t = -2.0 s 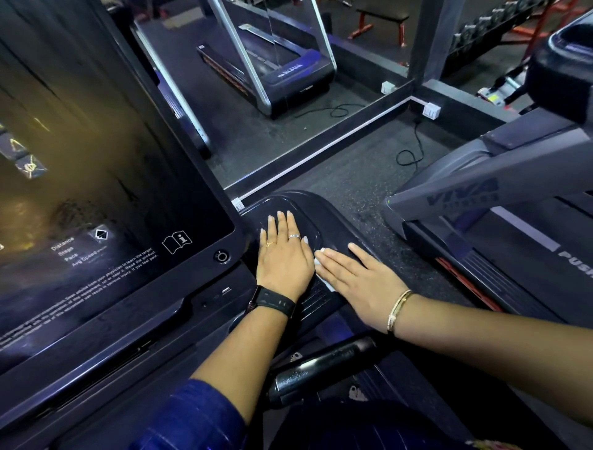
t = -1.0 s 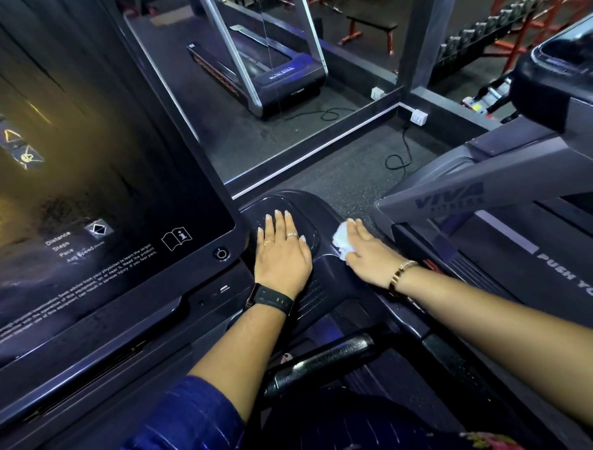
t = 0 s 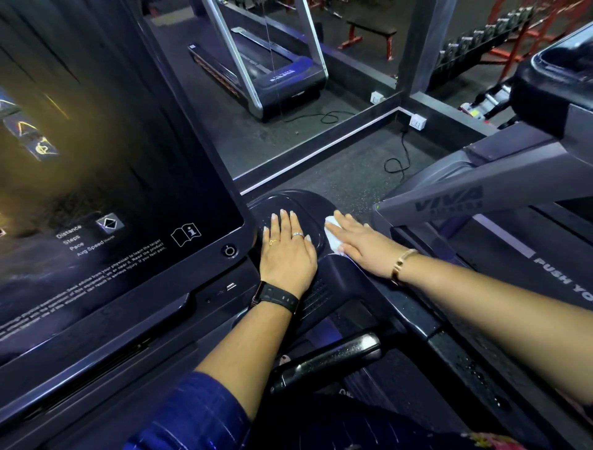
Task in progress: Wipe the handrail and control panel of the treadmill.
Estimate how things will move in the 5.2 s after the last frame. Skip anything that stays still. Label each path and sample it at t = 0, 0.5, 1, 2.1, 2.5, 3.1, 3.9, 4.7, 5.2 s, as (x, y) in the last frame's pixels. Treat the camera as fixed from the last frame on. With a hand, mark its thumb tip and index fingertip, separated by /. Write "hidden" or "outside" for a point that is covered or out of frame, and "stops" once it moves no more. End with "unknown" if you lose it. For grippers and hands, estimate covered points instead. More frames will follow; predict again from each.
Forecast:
white cleaning wipe: (333, 236) (335, 212) (316, 214) (394, 313) (412, 351) (425, 367) (444, 374) (494, 422) outside
left hand: (303, 235)/(287, 210) (303, 235)/(288, 210) (301, 235)/(288, 210) (302, 239)/(292, 214) (361, 279)/(348, 239) (391, 361)/(413, 314) (392, 369)/(415, 320) (418, 409)/(452, 366) (459, 444)/(487, 399)
right hand: (343, 243)/(329, 218) (335, 216)/(330, 217) (326, 223)/(313, 196) (421, 347)/(403, 303) (427, 394)/(409, 345) (441, 398)/(421, 358) (445, 409)/(438, 379) outside/(487, 415) outside

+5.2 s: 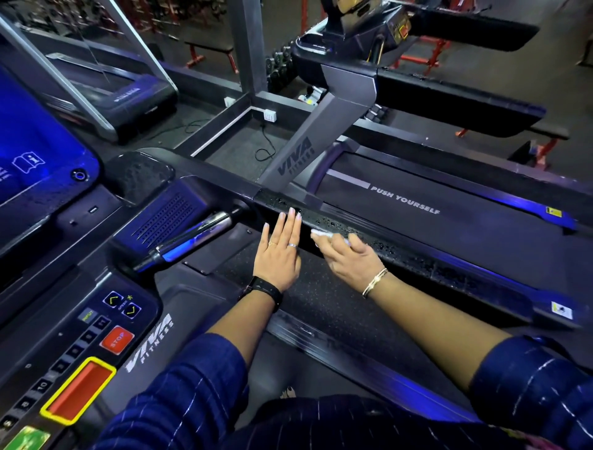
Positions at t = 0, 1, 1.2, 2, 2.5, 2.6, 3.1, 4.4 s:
white cleaning wipe: (321, 234) (384, 282) (388, 267) (437, 287) (453, 304) (464, 316) (495, 314) (459, 279)
left hand: (294, 255)/(292, 215) (350, 267)/(342, 235) (362, 271)/(355, 238) (424, 274)/(418, 230) (421, 284)/(419, 232) stops
right hand: (327, 250)/(314, 232) (403, 302)/(392, 284) (400, 281)/(386, 261) (447, 304)/(429, 284) (472, 321)/(448, 303) (481, 328)/(457, 310) (508, 322)/(490, 302) (461, 318)/(461, 279)

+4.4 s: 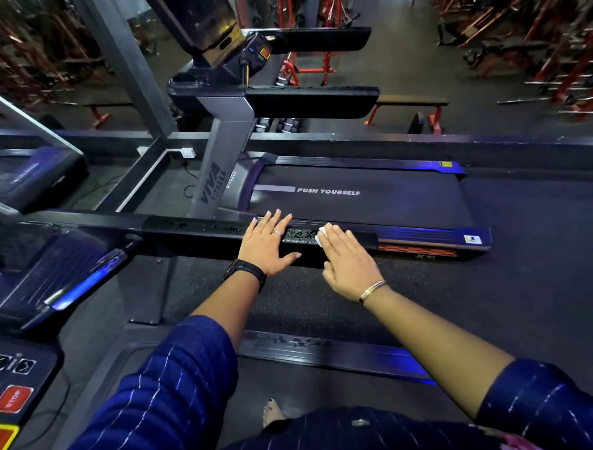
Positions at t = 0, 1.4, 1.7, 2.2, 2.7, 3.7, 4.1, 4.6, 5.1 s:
white cleaning wipe: (322, 235) (358, 234) (324, 231) (337, 240) (306, 240) (267, 232) (291, 233) (283, 234) (253, 230)
left hand: (299, 250)/(288, 211) (299, 249)/(287, 210) (300, 250)/(287, 210) (274, 247)/(261, 205) (230, 244)/(218, 206) (228, 242)/(218, 213) (230, 244)/(219, 210) (229, 241)/(218, 215) (229, 243)/(218, 216)
right hand: (329, 264)/(327, 235) (343, 261)/(360, 233) (330, 256)/(333, 222) (349, 243)/(333, 225) (314, 254)/(313, 232) (260, 244)/(280, 225) (268, 244)/(299, 229) (265, 247)/(299, 229) (242, 244)/(270, 219)

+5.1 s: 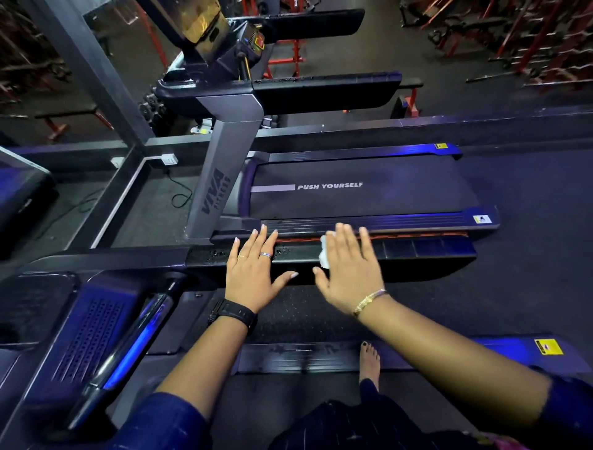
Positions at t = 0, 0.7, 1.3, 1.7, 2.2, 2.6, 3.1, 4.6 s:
white cleaning wipe: (324, 251) (390, 243) (370, 252) (397, 249) (388, 248) (404, 240) (418, 235) (359, 239)
left hand: (295, 269)/(269, 237) (321, 269)/(299, 226) (336, 269)/(322, 238) (336, 269)/(320, 237) (332, 270)/(319, 237) (333, 269)/(320, 237) (332, 270)/(320, 237) (273, 280)/(261, 242)
right hand: (318, 270)/(337, 235) (397, 250)/(399, 236) (380, 262)/(378, 241) (387, 256)/(408, 239) (386, 244)/(376, 231) (406, 247)/(400, 235) (406, 261)/(410, 240) (330, 275)/(353, 243)

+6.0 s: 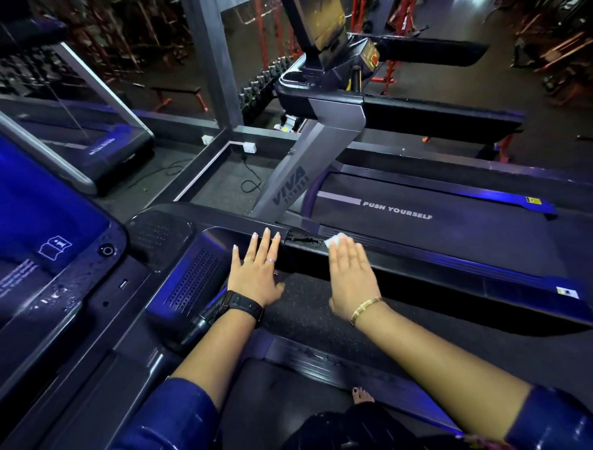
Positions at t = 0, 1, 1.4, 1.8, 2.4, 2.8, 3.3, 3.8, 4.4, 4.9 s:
white cleaning wipe: (335, 240) (331, 234) (292, 233) (283, 234) (251, 224) (247, 232) (224, 225) (188, 222) (279, 247) (299, 249)
left hand: (284, 279)/(274, 230) (283, 279)/(274, 230) (277, 273)/(266, 227) (261, 280)/(237, 241) (254, 289)/(247, 254) (256, 286)/(248, 253) (256, 285)/(248, 254) (255, 285)/(247, 254) stops
right hand: (325, 287)/(328, 235) (330, 278)/(331, 226) (309, 277)/(293, 228) (298, 275)/(280, 228) (263, 249)/(246, 219) (267, 247)/(244, 220) (247, 240)/(221, 217) (220, 235)/(189, 221) (305, 245)/(280, 247) (318, 250)/(295, 251)

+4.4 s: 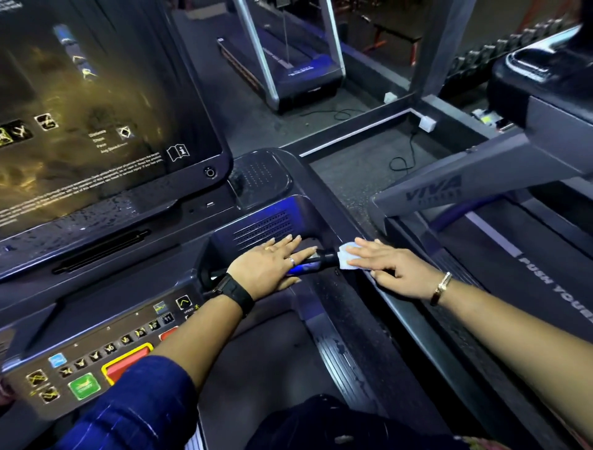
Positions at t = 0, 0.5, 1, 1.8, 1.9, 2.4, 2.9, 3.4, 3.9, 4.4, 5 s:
white cleaning wipe: (348, 256) (366, 274) (321, 216) (353, 270) (345, 262) (395, 328) (435, 361) outside outside outside outside
left hand: (301, 275)/(313, 242) (303, 278)/(314, 244) (303, 275)/(313, 241) (306, 277)/(312, 243) (305, 276)/(314, 241) (303, 280)/(314, 247) (398, 346)/(410, 310) outside/(503, 414) outside outside outside
right hand: (378, 273)/(348, 257) (385, 289)/(361, 273) (340, 232)/(321, 222) (372, 294)/(363, 288) (365, 297)/(362, 286) (413, 348)/(403, 353) (453, 416)/(448, 355) outside outside outside outside

